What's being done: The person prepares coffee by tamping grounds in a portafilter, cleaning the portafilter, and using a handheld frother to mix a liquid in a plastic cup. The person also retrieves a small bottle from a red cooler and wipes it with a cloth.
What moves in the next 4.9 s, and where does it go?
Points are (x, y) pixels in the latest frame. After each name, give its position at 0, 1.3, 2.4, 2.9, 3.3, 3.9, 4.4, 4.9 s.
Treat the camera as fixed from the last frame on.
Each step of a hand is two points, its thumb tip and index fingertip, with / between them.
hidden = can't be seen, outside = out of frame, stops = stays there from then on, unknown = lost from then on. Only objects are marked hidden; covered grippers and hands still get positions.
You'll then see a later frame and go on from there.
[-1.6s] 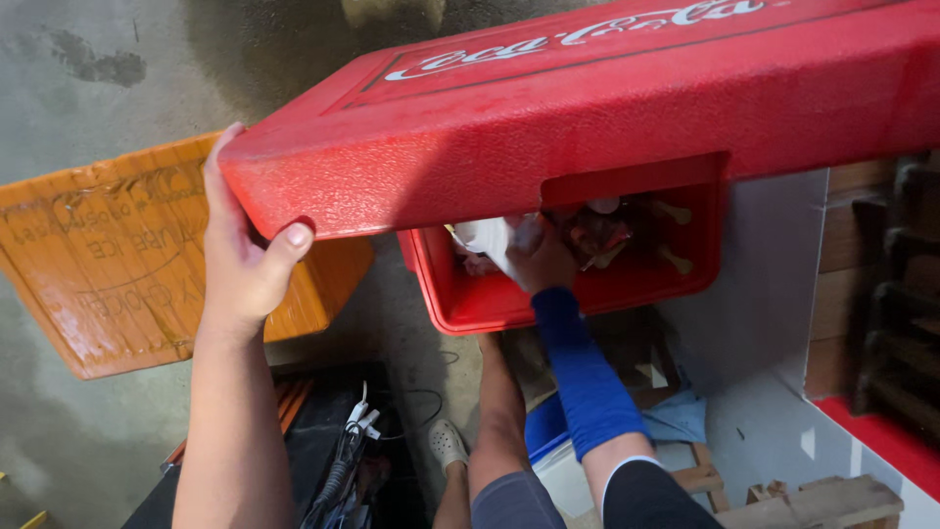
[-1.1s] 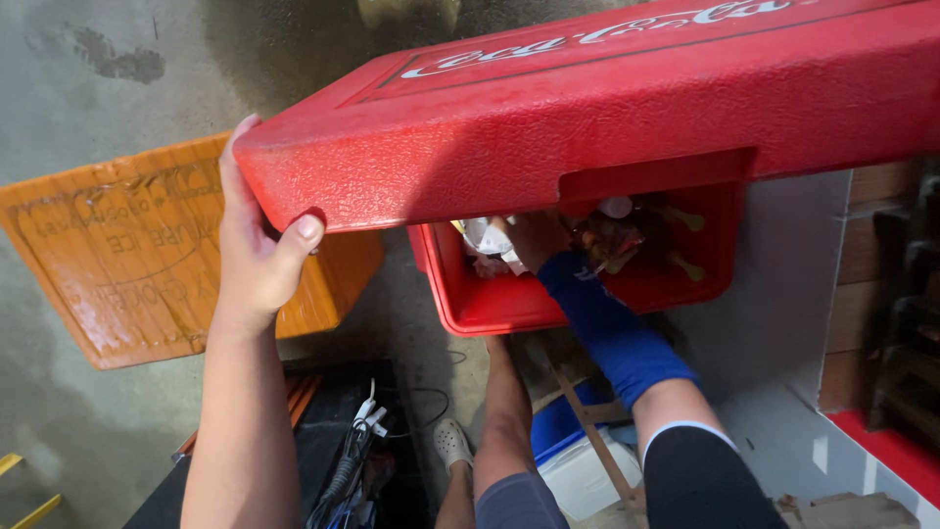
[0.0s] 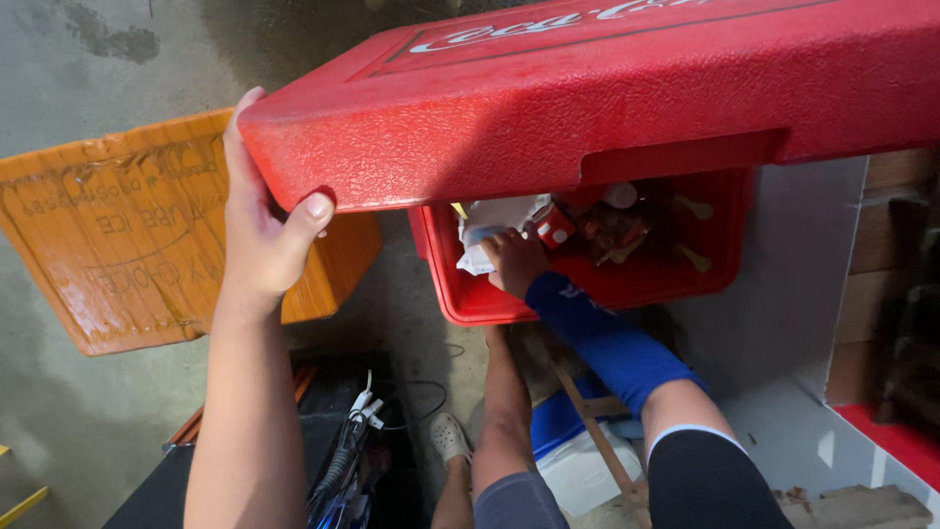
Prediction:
red Coca-Cola cooler lid: (617, 85) (588, 140) (487, 365) stops
white plastic bag: (492, 232) (479, 289) hidden hidden hidden hidden hidden hidden
left hand: (328, 200)/(257, 102) (356, 289)/(269, 198) outside outside outside outside outside outside
right hand: (493, 270)/(488, 246) (504, 292)/(511, 271) outside outside outside outside outside/(19, 478) outside

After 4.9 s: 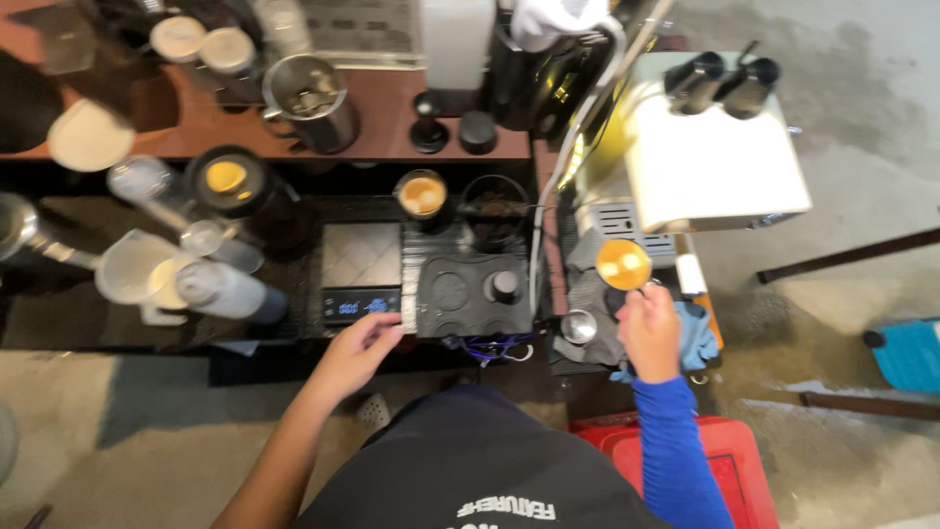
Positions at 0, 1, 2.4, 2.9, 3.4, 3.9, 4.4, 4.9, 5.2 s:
black handled espresso cup: (623, 266) (363, 207) (340, 109) stops
translucent squeeze bottle: (228, 292) (228, 292) (228, 292) (228, 292) (212, 323) outside outside stops
plastic measuring jug of milk: (144, 272) (144, 272) (144, 272) (144, 272) (144, 272) (144, 272) (143, 313) (303, 270) (326, 244)
left hand: (397, 335)/(402, 320) (273, 377)/(281, 359) (229, 381)/(232, 363) (217, 344)/(151, 321) (207, 341)/(142, 324) outside (0, 359)/outside (200, 355)/(206, 350) (241, 318)/(266, 318)
right hand: (630, 295)/(632, 293) (405, 229)/(407, 233) (349, 195)/(371, 172) (346, 281)/(347, 257) (359, 328)/(362, 302) (183, 360)/(190, 334) (177, 346)/(185, 355) (330, 308)/(334, 317) (337, 296)/(357, 286)

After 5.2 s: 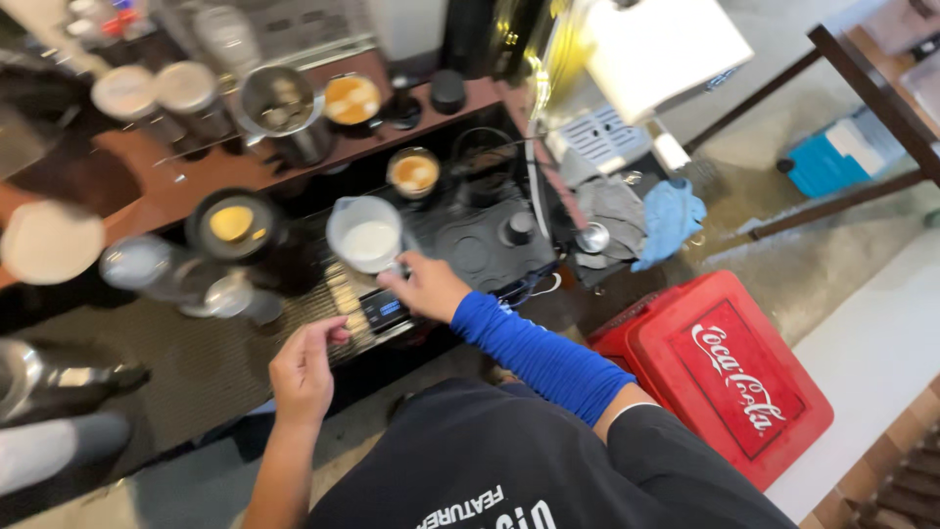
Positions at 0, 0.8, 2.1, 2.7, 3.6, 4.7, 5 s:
plastic measuring jug of milk: (366, 235) (345, 222) stops
portafilter with cream handle: (668, 148) (638, 172) (583, 192) (631, 237) (642, 227) (646, 218) (646, 218)
left hand: (321, 327)/(341, 321) (672, 109)/(682, 53) (666, 111)/(671, 61) (666, 108)/(672, 59) (685, 137)/(683, 89) (399, 251)/(412, 230) (345, 249)/(375, 232)
right hand: (389, 283)/(399, 271) (641, 141)/(628, 153) (591, 167)/(583, 164) (632, 250)/(626, 257) (637, 241)/(652, 253) (528, 239)/(530, 233) (492, 250)/(500, 245)

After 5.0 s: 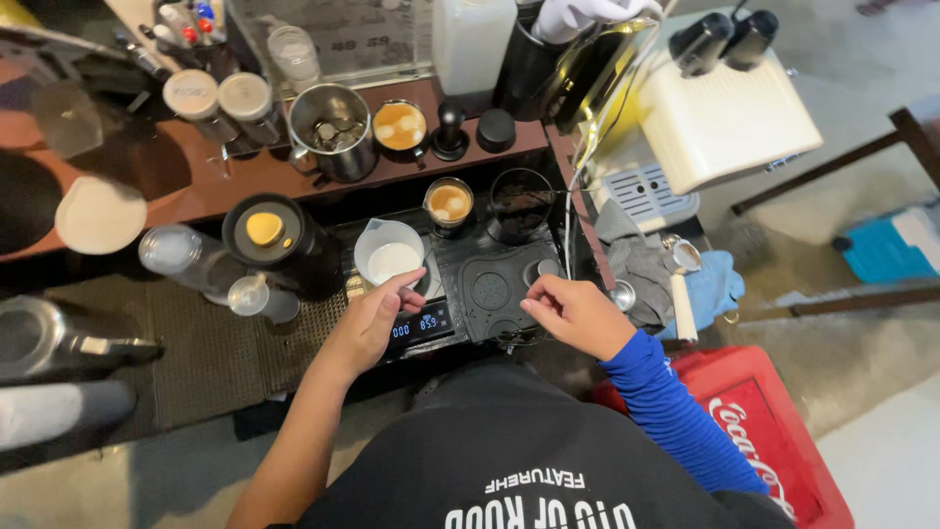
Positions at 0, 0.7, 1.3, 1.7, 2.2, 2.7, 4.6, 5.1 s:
small black pitcher: (701, 43) (701, 43) (701, 43) (699, 45) (769, 197) (712, 237) (649, 180) (649, 180)
left hand: (393, 291)/(420, 274) (351, 297)/(394, 280) (384, 283)/(429, 271) (522, 283)/(533, 273) (616, 260)/(606, 245) (768, 173)/(796, 140) (461, 283)/(455, 298) (388, 299)/(387, 312)
right hand: (528, 307)/(536, 302) (535, 309)/(543, 304) (800, 179)/(797, 181) (687, 76)/(685, 65) (792, 215)/(791, 216) (714, 259)/(709, 266) (585, 34)/outside unknown

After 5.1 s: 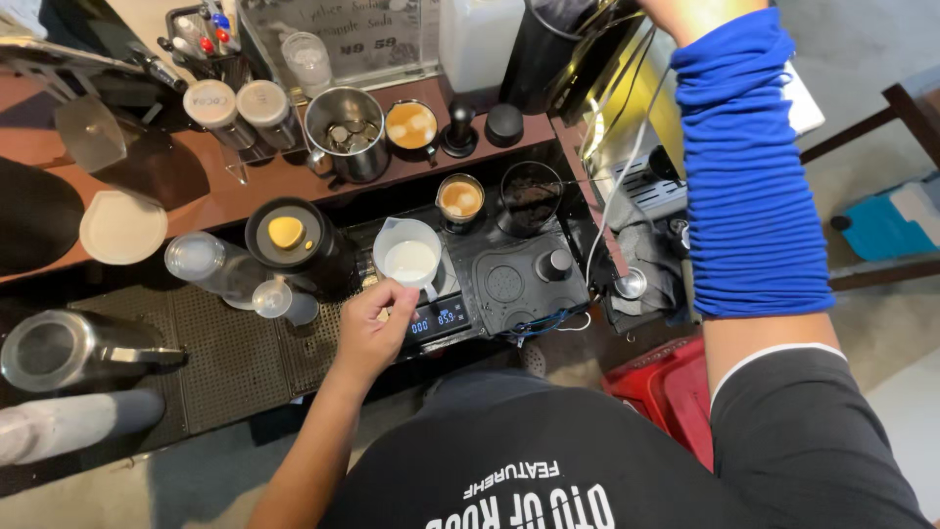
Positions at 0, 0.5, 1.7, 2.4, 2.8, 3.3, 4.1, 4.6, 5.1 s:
white handheld frother: hidden hidden (738, 323) (687, 307) (732, 322) (720, 322) (631, 243) (595, 201) (582, 181)
clear plastic frother cover tube: hidden hidden (595, 205) (724, 201) (694, 210) (652, 314) (539, 283) (553, 240) (568, 251)
left hand: (415, 295)/(414, 309) (425, 286)/(423, 299) (629, 342)/(645, 281) (727, 332)/(720, 287) (734, 297)/(764, 258) (625, 325)/(613, 307) (540, 313)/(577, 282) (559, 262)/(605, 224) (585, 255)/(599, 212)

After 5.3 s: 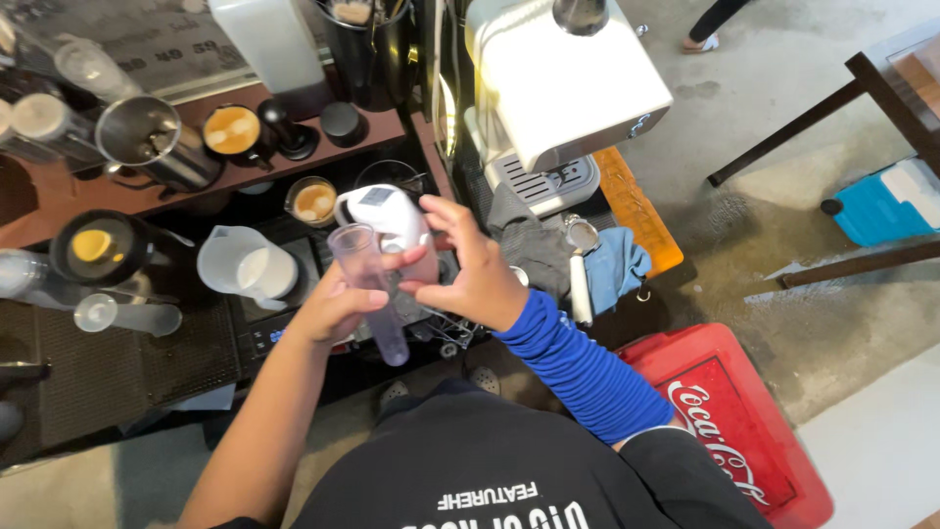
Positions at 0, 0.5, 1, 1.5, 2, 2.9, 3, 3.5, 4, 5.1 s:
small black pitcher: hidden hidden hidden (569, 188) (579, 230) (552, 406) (558, 406) (562, 404) (557, 398) (548, 367)
white handheld frother: (392, 225) (401, 255) (397, 252) (388, 255) (388, 274) (500, 319) (506, 321) (517, 324) (514, 322) (510, 313)
clear plastic frother cover tube: (370, 294) (400, 308) (418, 300) (415, 307) (401, 328) (505, 374) (510, 374) (518, 375) (518, 372) (524, 362)
left hand: (381, 303)/(419, 252) (425, 325)/(427, 268) (443, 313)/(431, 257) (436, 312)/(427, 257) (419, 343)/(425, 289) (496, 396)/(523, 347) (501, 397)/(529, 350) (515, 402)/(542, 353) (516, 398)/(541, 349) (517, 388)/(534, 335)
right hand: (405, 286)/(428, 195) (615, 178)/(637, 143) (615, 174)/(627, 147) (559, 185)/(557, 188) (600, 259)/(592, 262) (605, 427)/(598, 432) (611, 428)/(604, 432) (612, 412)/(622, 422) (610, 401)/(628, 412) (579, 377)/(602, 385)

